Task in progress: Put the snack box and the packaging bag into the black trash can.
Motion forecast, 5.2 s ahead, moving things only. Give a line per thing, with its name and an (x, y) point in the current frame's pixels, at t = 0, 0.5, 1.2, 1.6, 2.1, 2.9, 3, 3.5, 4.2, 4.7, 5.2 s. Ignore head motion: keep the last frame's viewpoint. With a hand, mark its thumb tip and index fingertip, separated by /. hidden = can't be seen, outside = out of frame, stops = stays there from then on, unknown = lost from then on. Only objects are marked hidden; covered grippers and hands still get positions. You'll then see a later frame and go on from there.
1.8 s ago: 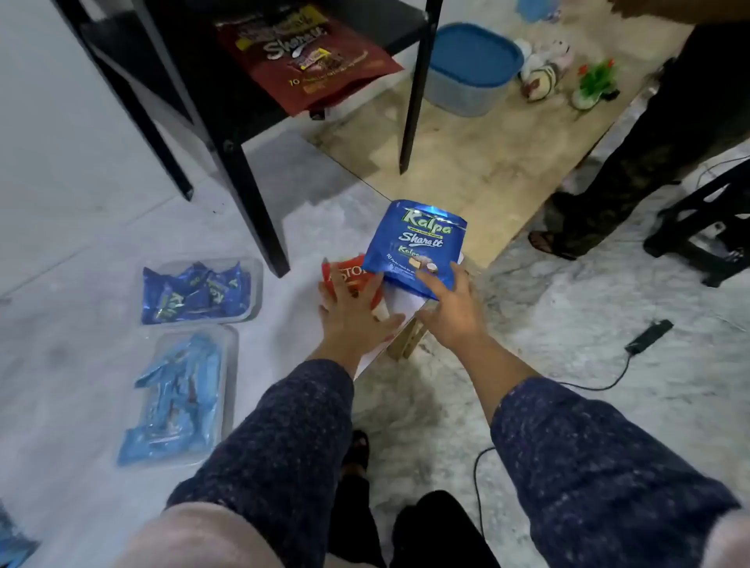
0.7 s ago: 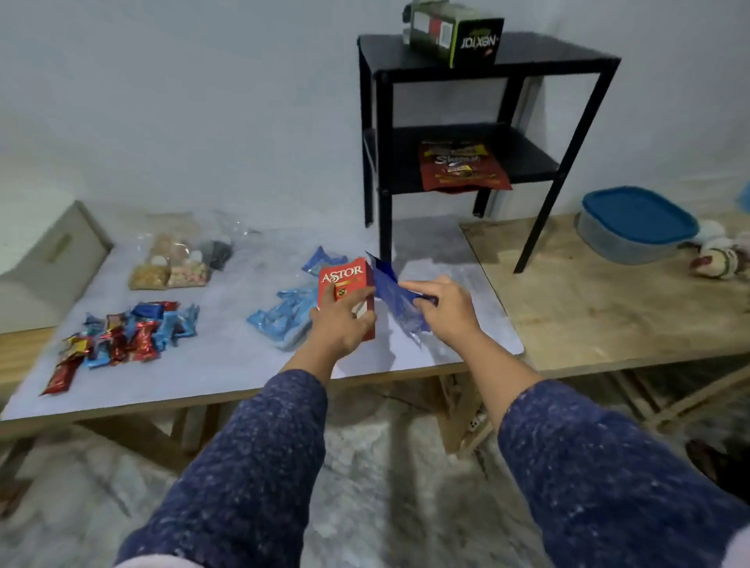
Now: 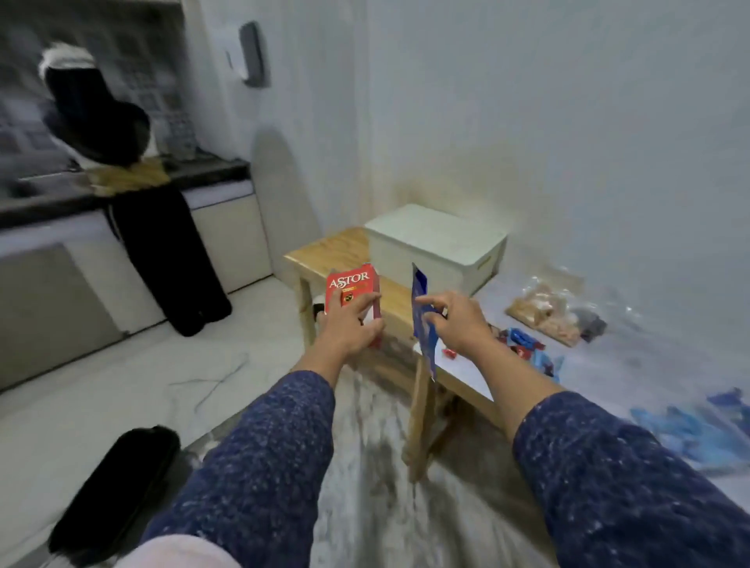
red Astor snack box: (353, 300) (130, 344) (11, 450) (64, 479) hidden hidden hidden hidden hidden hidden hidden
blue Kalpa packaging bag: (423, 322) (191, 337) (69, 407) (93, 443) (101, 445) hidden hidden hidden hidden hidden hidden
left hand: (379, 318)/(378, 292) (164, 346)/(155, 328) (46, 425)/(34, 429) (87, 454)/(76, 462) (72, 452)/(60, 463) (66, 235)/(58, 239) (104, 225)/(97, 230) (309, 224)/(309, 226) outside outside outside
right hand: (431, 314)/(416, 301) (205, 317)/(191, 316) (83, 395)/(69, 406) (106, 437)/(98, 448) (94, 427)/(84, 427) (112, 226)/(121, 216) (148, 220)/(160, 211) (346, 239)/(369, 233) outside outside outside

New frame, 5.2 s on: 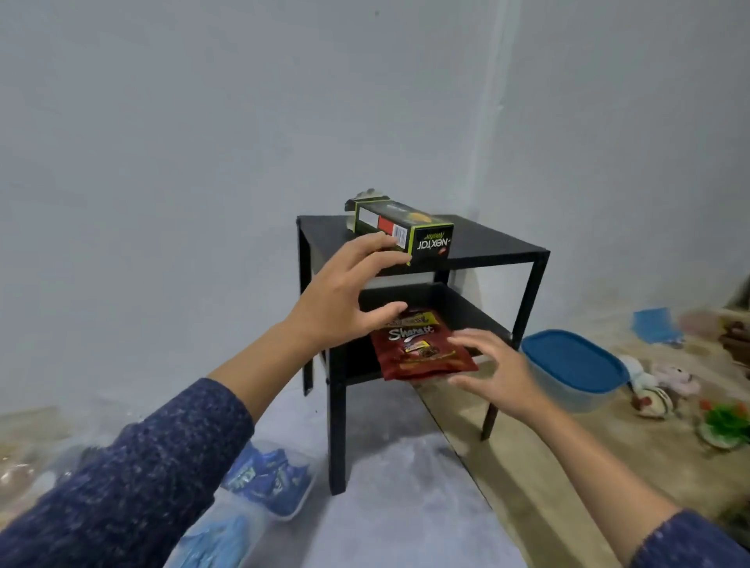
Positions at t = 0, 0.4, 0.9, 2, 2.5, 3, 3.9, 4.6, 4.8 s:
red Beng-Beng packaging bag: (418, 344) (421, 343) (410, 351) outside hidden hidden hidden hidden hidden
left hand: (405, 302)/(404, 254) (429, 285)/(427, 205) (431, 263)/(425, 201) unknown

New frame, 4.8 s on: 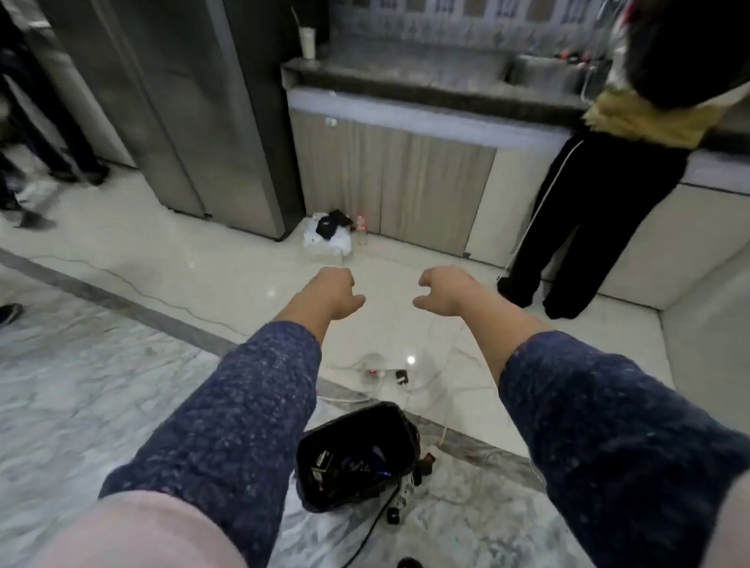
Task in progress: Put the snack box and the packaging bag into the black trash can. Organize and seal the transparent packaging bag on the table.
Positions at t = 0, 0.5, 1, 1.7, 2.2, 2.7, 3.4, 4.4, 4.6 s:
left hand: (363, 295)/(346, 279) (585, 323)/(573, 289) unknown
right hand: (414, 297)/(421, 276) (700, 400)/(734, 359) unknown

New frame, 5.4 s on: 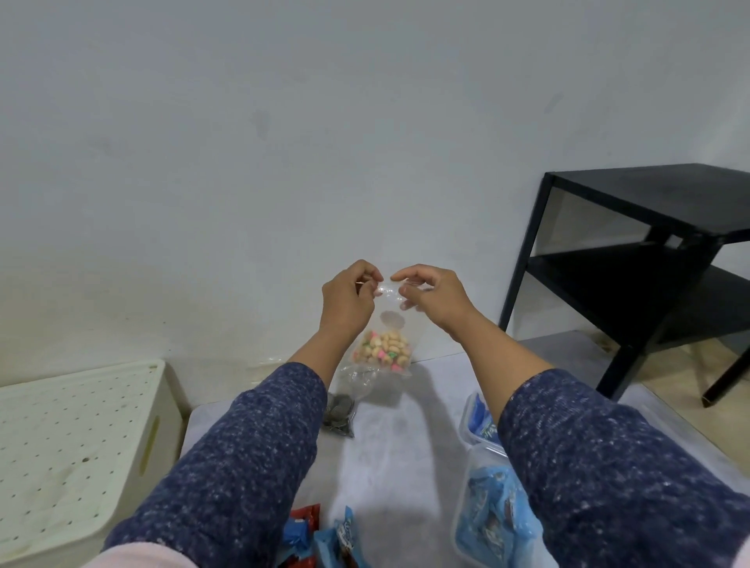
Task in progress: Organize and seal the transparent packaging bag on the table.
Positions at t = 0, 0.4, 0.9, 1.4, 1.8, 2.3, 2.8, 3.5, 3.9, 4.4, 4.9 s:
clear zip bag of pastel candies: (386, 336) (402, 333) (420, 361) (428, 361) (428, 362) (422, 367) stops
clear zip bag of dark swirl cookies: (342, 404) (342, 404) (342, 404) (342, 404) (342, 404) (342, 404) (342, 404) (331, 384) (287, 385) (256, 356) (269, 353)
left hand: (364, 283)/(381, 281) (385, 285)/(396, 284) (393, 320)/(407, 322) (411, 338)/(417, 338) (411, 338)/(414, 335) (396, 348)/(387, 334) (338, 387)/(325, 366) (326, 370)/(323, 352) (277, 348)/(283, 332) (233, 304)/(222, 293) (247, 301)/(250, 303)
right hand: (402, 291)/(391, 281) (422, 292)/(416, 285) (443, 324)/(425, 325) (446, 340)/(434, 334) (442, 336)/(433, 330) (432, 342)/(430, 311) (363, 392)/(363, 363) (344, 372)/(339, 352) (319, 337)/(320, 315) (296, 305)/(292, 306) (311, 305)/(304, 308)

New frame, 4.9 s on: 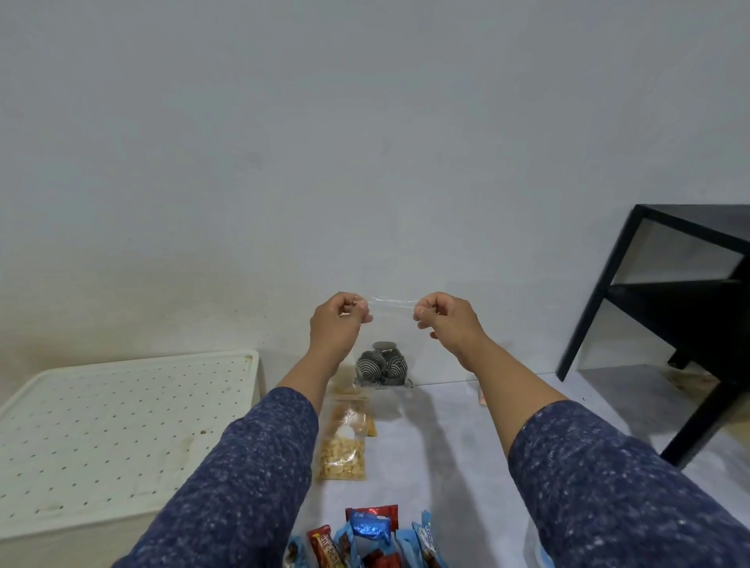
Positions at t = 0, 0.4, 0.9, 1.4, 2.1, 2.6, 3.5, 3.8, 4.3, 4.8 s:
clear zip bag of dark swirl cookies: (383, 351) (393, 362) (392, 360) (391, 361) (406, 364) (402, 356) (421, 363) (442, 395) (446, 395) (444, 386)
left hand: (362, 302)/(367, 304) (376, 307)/(377, 308) (381, 305)/(383, 304) (399, 307)/(396, 307) (405, 311)/(405, 309) (394, 307)/(401, 306) (402, 312)/(404, 301) (433, 375)/(442, 350) (439, 374)/(440, 354) (436, 370)/(424, 343)
right hand: (421, 311)/(418, 313) (420, 310)/(419, 314) (411, 308)/(411, 310) (407, 311)/(407, 312) (417, 309)/(412, 301) (414, 306)/(413, 301) (431, 342)/(416, 330) (458, 377)/(449, 357) (463, 372)/(450, 358) (462, 366)/(456, 344)

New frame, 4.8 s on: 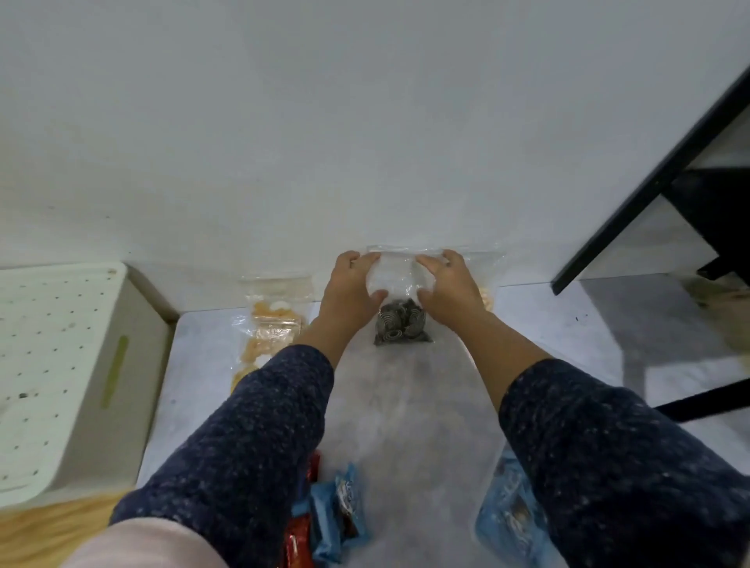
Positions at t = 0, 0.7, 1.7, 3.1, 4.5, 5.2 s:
clear zip bag of dark swirl cookies: (401, 307) (398, 322) stops
clear zip bag of yellow crackers: (255, 367) (255, 367) (209, 339) (199, 436) (207, 440) (291, 387)
left hand: (385, 293)/(374, 253) (227, 350)/(208, 318) (184, 293)/(189, 300) (151, 288)/(126, 305) (190, 308)/(146, 293) (289, 352)/(243, 310)
right hand: (423, 290)/(420, 256) (279, 344)/(300, 313) (243, 299)/(257, 263) (234, 293)/(213, 308) (226, 316)/(197, 300) (321, 334)/(299, 323)

